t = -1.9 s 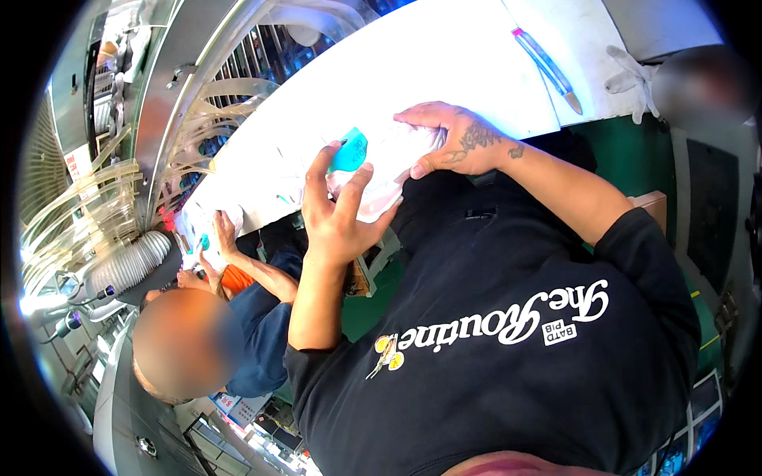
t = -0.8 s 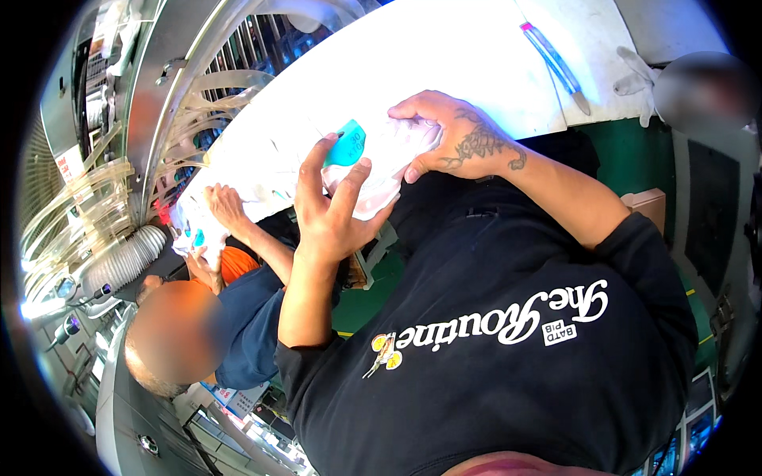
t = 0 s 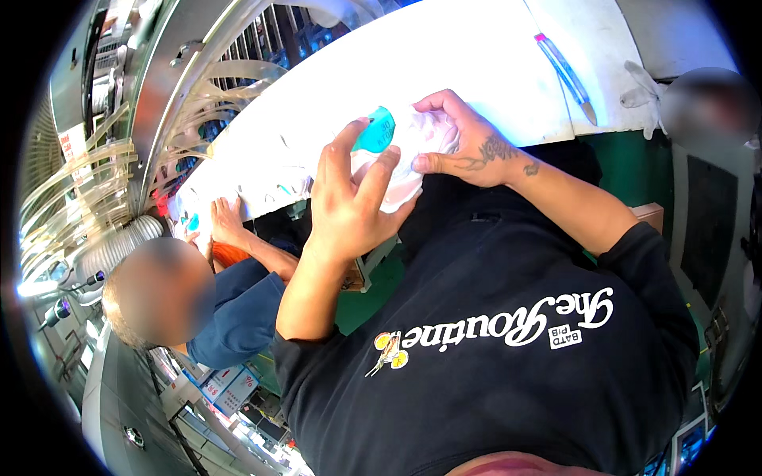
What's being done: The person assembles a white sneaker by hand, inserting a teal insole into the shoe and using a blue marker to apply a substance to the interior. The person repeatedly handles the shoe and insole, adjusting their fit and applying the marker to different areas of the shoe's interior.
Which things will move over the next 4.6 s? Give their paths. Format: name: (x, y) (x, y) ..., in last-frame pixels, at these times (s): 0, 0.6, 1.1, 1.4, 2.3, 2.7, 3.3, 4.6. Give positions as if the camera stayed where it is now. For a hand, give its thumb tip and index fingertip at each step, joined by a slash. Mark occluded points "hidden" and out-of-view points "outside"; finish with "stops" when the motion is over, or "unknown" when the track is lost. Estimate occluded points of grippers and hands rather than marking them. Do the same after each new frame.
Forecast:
white sneaker with teal insert: (401, 149) (402, 148) (458, 123) (481, 105) (470, 109) (471, 116) (438, 127) (470, 110)
blue marker-like tool with pink end: (567, 76) (567, 76) (567, 76) (567, 76) (530, 94) (523, 52) (520, 59) (520, 59)
left hand: (399, 188)/(393, 148) (405, 187)/(398, 147) (465, 160)/(418, 82) (468, 136)/(446, 62) (465, 138)/(463, 76) (460, 142)/(457, 92) (445, 149)/(410, 96) (466, 138)/(456, 91)
right hand: (413, 166)/(417, 111) (410, 169)/(419, 108) (480, 108)/(472, 94) (533, 61)/(539, 43) (543, 38)/(554, 70) (487, 47)/(502, 56) (457, 189)/(429, 84) (465, 147)/(481, 95)

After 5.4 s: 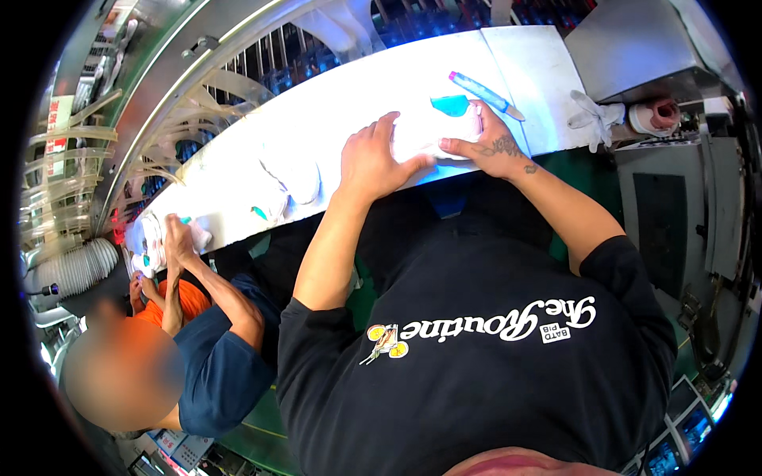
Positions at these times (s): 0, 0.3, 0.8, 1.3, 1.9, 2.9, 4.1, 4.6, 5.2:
white sneaker with teal insert: (433, 129) (439, 149) (455, 173) (438, 155) (430, 190) (391, 180) (384, 182) (375, 176) (379, 132)
left hand: (424, 162)/(395, 113) (450, 176)/(414, 98) (446, 194)/(435, 122) (423, 160)/(423, 107) (386, 191)/(410, 172) (407, 215)/(376, 184) (410, 214)/(388, 163) (374, 211)/(369, 172) (363, 153)/(326, 130)
right hand: (440, 145)/(461, 105) (466, 154)/(449, 109) (467, 209)/(446, 106) (450, 171)/(439, 92) (434, 208)/(452, 123) (411, 198)/(414, 121) (401, 202)/(403, 127) (391, 188)/(394, 127) (462, 112)/(466, 81)

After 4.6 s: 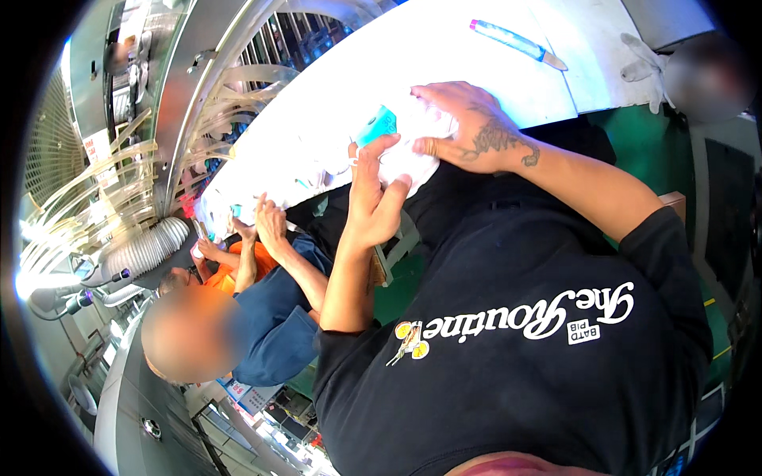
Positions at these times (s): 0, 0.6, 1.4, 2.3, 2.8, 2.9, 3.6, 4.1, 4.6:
white sneaker with teal insert: (405, 140) (402, 96) (413, 80) hidden hidden hidden hidden hidden hidden
white shoe upper with teal insert: hidden hidden hidden hidden hidden hidden (415, 111) (430, 137) (428, 140)
white shoe sole: hidden hidden hidden outside outside outside (491, 97) (495, 103) (495, 102)
left hand: (400, 181)/(391, 141) (383, 122)/(343, 104) (376, 100)/(374, 84) (436, 82)/(419, 62) outside outside (445, 158)/(412, 122) (437, 105)/(437, 95) (455, 104)/(451, 100)
right hand: (417, 155)/(417, 89) (494, 63)/(494, 27) (470, 115)/(466, 72) unknown

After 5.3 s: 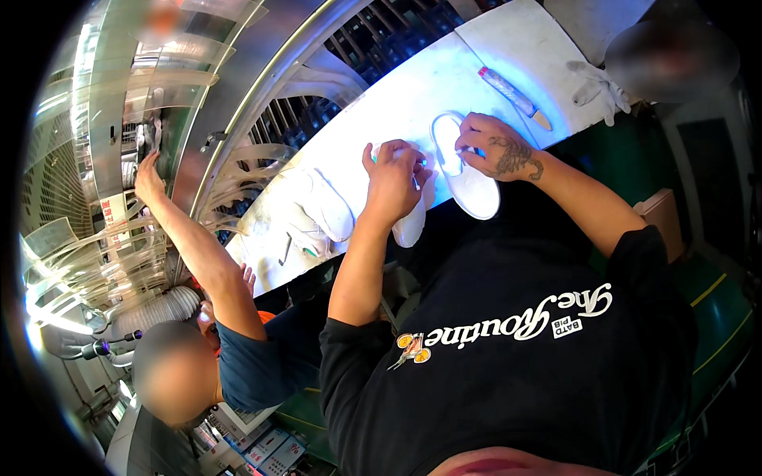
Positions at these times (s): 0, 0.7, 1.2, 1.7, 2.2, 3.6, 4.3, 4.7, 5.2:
white shoe upper with teal insert: (414, 202) (411, 211) (414, 212) (407, 202) (408, 205) (416, 211) (399, 180) (419, 201) (444, 228)
white shoe sole: (464, 168) (445, 190) (447, 193) (438, 189) (441, 189) (443, 195) (428, 195) (434, 264) (444, 272)
left hand: (423, 175)/(424, 164) (419, 177)/(421, 166) (421, 177)/(425, 174) (402, 184)/(401, 174) (405, 163)/(403, 156) (422, 174)/(424, 170) (427, 222)/(404, 215) (431, 224)/(427, 202) (455, 255)/(443, 251)
right hand: (464, 157)/(462, 148) (439, 170)/(439, 164) (441, 167)/(440, 161) (445, 169)/(444, 159) (438, 168)/(436, 162) (440, 165)/(437, 158) (479, 214)/(468, 203) (452, 224)/(450, 221) (460, 251)/(469, 241)

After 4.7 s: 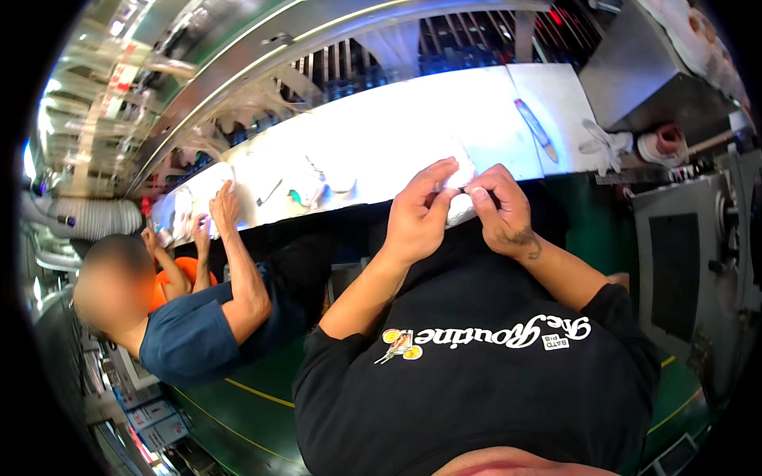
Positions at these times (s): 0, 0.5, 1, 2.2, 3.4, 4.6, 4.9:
white shoe upper with teal insert: (450, 164) (461, 197) (462, 194) (468, 156) (474, 178) (437, 178) (456, 178)
white shoe sole: (462, 207) (466, 225) (465, 221) (484, 187) (496, 206) (430, 202) (452, 209)
left hand: (450, 190)/(453, 170) (461, 226)/(452, 219) (460, 221)/(445, 209) (481, 208)/(455, 191) (487, 222)/(464, 209) (430, 202)/(430, 176) (450, 202)/(449, 178)
right hand: (473, 191)/(472, 189) (471, 220)/(481, 214) (470, 214)/(483, 204) (492, 190)/(491, 162) (498, 211)/(499, 187) (444, 227)/(453, 193) (449, 231)/(466, 209)

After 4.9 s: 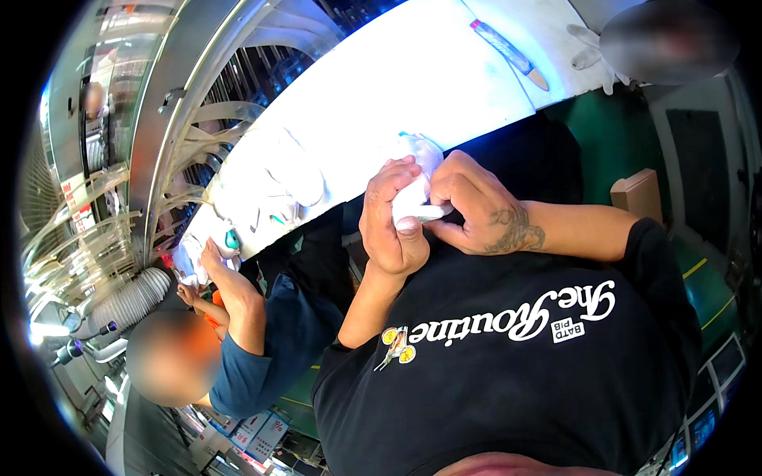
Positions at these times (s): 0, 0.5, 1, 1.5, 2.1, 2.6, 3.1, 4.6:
white shoe upper with teal insert: (417, 170) (426, 160) (402, 163) (400, 148) (395, 164) (379, 173) (378, 160) (367, 133)
white shoe sole: (423, 212) (431, 231) (401, 199) (409, 197) (396, 200) (376, 208) (379, 190) (412, 158)
left hand: (412, 218)/(407, 174) (455, 235)/(437, 204) (382, 196)/(374, 175) (429, 207)/(399, 168) (405, 204)/(375, 180) (379, 210)/(354, 193) (384, 197)/(356, 173) (409, 190)/(390, 168)
right hand: (431, 225)/(440, 206) (449, 235)/(461, 207) (409, 220)/(407, 187) (419, 209)/(432, 183) (409, 208)/(421, 170) (403, 214)/(393, 185) (394, 197)/(398, 169) (345, 80)/(364, 84)

